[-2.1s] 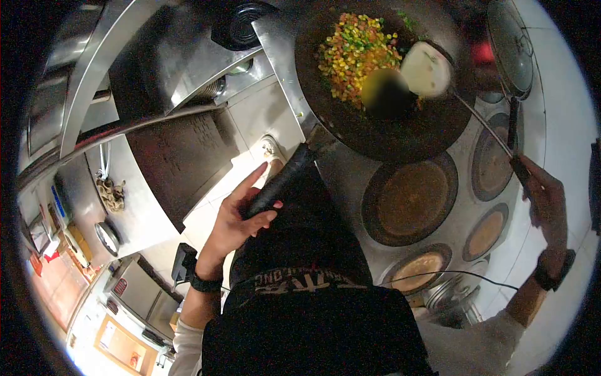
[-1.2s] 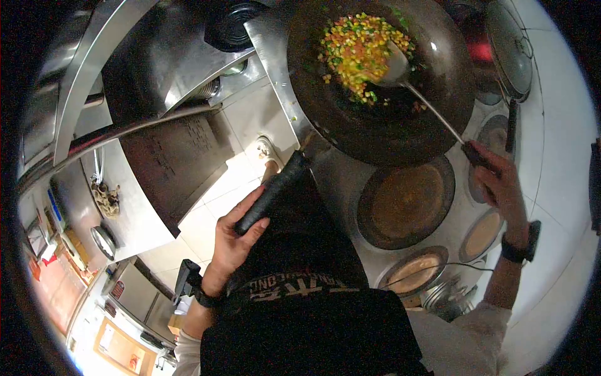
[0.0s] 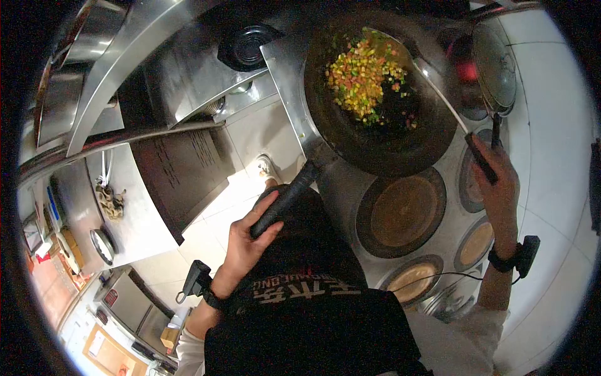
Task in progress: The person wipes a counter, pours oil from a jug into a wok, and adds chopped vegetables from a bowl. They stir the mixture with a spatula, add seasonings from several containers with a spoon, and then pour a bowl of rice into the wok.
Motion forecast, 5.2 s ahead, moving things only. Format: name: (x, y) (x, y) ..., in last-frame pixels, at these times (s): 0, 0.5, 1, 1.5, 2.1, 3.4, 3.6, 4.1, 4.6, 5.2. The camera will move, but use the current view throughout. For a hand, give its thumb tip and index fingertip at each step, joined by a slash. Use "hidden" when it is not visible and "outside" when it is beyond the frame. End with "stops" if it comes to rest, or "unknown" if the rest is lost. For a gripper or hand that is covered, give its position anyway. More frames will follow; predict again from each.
metal spatula with black handle: (443, 99) (432, 77) (439, 100) (438, 127) (440, 152) (432, 152) (430, 112) (406, 116) stops
left hand: (282, 226)/(275, 194) (275, 220)/(269, 189) (269, 218)/(267, 187) (259, 212)/(254, 183) (222, 226)/(234, 202) (253, 228)/(266, 215) (272, 221)/(274, 179) (267, 206)/(263, 168) (238, 186)/(245, 179) (317, 180)/(312, 153)
right hand: (475, 168)/(477, 136) (487, 155)/(480, 115) (488, 169)/(481, 134) (495, 203)/(490, 169) (499, 216)/(492, 184) (484, 227)/(481, 198) (461, 190)/(462, 156) outside unknown

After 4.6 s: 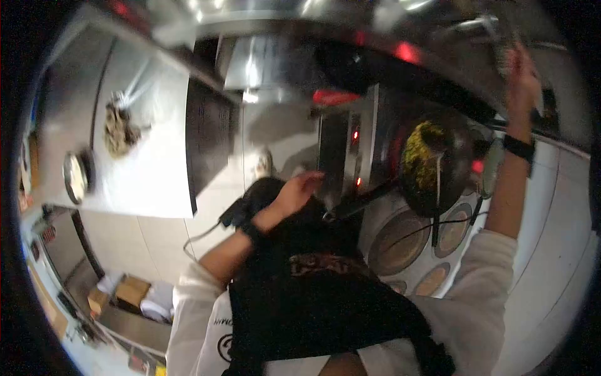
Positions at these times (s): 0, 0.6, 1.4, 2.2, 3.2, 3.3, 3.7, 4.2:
left hand: (316, 183)/(319, 179) (350, 199)/(357, 177) (347, 197)/(357, 174) (351, 197)/(358, 175) (359, 193)/(366, 183) (349, 191)/(351, 175) (258, 202)/(261, 194) (288, 206)/(288, 192)
right hand: (513, 58)/(516, 48) (520, 54)/(510, 43) (524, 63)/(514, 53) (526, 64)/(517, 54) (536, 93)/(528, 80) (537, 86)/(530, 73) (552, 77)/(542, 67) (550, 93)/(541, 79)

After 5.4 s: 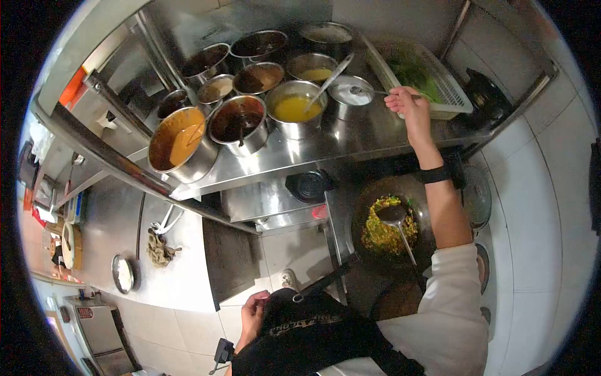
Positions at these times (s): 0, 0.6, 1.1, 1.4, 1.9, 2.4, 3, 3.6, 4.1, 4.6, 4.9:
long thin metal seasoning spoon: (379, 92) (424, 125) (371, 44) (321, 67) (314, 70) (315, 61) (430, 207) (419, 229) (336, 47) hidden hidden
left hand: (263, 299)/(266, 295) (261, 294)/(265, 291) (256, 289)/(260, 282) (236, 292)/(239, 287) (239, 291)/(241, 283) (238, 288)/(240, 281) (261, 278)/(268, 273) (268, 282)/(274, 279) (240, 289)/(245, 285) (234, 287)/(234, 277) (276, 281)/(279, 270)
right hand: (400, 87)/(390, 91) (470, 142)/(460, 136) (421, 55)/(405, 51) (325, 60)/(322, 63) (312, 64)/(311, 69) (344, 56)/(338, 60) (478, 226)/(466, 220) (464, 243)/(458, 242) (369, 39)/(355, 41) (408, 116)/(406, 105) (428, 291)/(434, 281)

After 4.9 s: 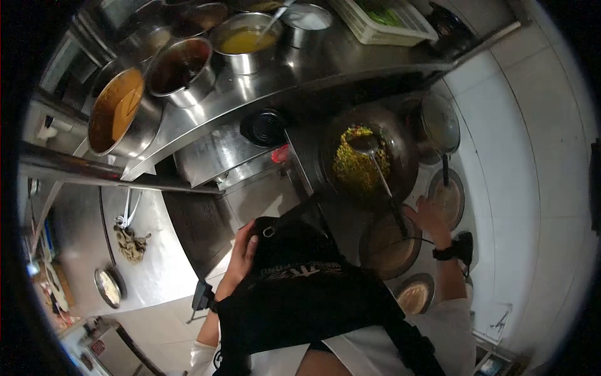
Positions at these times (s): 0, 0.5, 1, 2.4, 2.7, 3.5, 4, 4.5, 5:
metal spatula with black handle: (382, 178) (406, 204) (392, 170) (401, 177) (406, 207) (408, 168) (402, 187) (411, 170) (383, 166)
left hand: (255, 237)/(253, 224) (283, 233)/(281, 215) (276, 237)/(270, 218) (278, 246)/(275, 229) (276, 247)/(273, 229) (285, 273)/(295, 263) (286, 274)/(289, 268) stops
right hand: (414, 218)/(418, 207) (431, 245)/(429, 227) (409, 196)/(406, 177) (416, 200)/(411, 184) (428, 226)/(421, 211) (436, 200)/(428, 184) (452, 225)/(443, 213) (447, 193)/(447, 198) (420, 194)/(415, 188)

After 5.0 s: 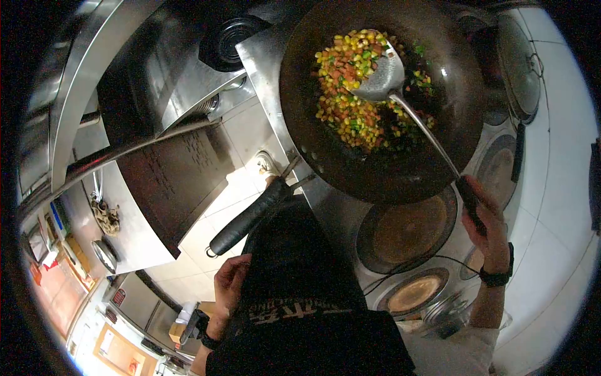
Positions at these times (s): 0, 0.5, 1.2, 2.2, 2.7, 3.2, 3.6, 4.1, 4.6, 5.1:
metal spatula with black handle: (424, 130) (445, 156) (448, 144) (508, 172) (408, 131) (448, 137) (504, 204) (431, 201) (468, 209) (427, 119)
left hand: (244, 268)/(249, 260) (247, 268)/(251, 258) (232, 272)/(219, 240) (209, 254)/(214, 242) (207, 255)/(212, 247) (205, 254)/(211, 247) (208, 252)/(208, 232) (205, 254)/(205, 233) (203, 247)/(204, 227) (198, 243)/(201, 226)
right hand: (481, 200)/(471, 175) (501, 258)/(492, 221) (476, 228)/(476, 194) (539, 252)/(538, 226) (466, 200)/(455, 182) (504, 234)/(495, 208) (535, 268)/(532, 239) (465, 285)/(466, 255) (499, 286)/(503, 255) (465, 207)/(470, 176)

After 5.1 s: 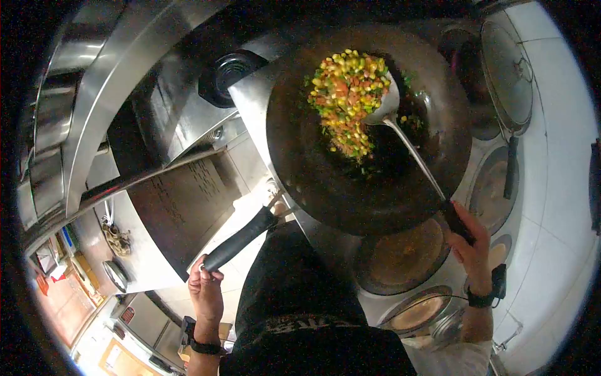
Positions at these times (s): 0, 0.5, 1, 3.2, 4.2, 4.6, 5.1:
metal spatula with black handle: (409, 149) (435, 174) (453, 177) hidden (443, 249) (443, 248) (463, 229)
steel bowl of rice: (116, 274) (116, 274) (116, 274) (119, 278) (165, 253) (228, 182) (363, 121)
left hand: (203, 270)/(205, 256) (201, 270)/(203, 255) (198, 273)/(201, 255) (131, 287)/(133, 286) (164, 300)/(171, 283) (209, 239)/(198, 184) (296, 161)/(268, 60)
right hand: (450, 232)/(456, 201) (483, 278)/(490, 242) (499, 255)/(504, 228) (178, 287)/(147, 244) (460, 298)/(456, 279) (446, 296)/(458, 272) (444, 322)/(467, 307)

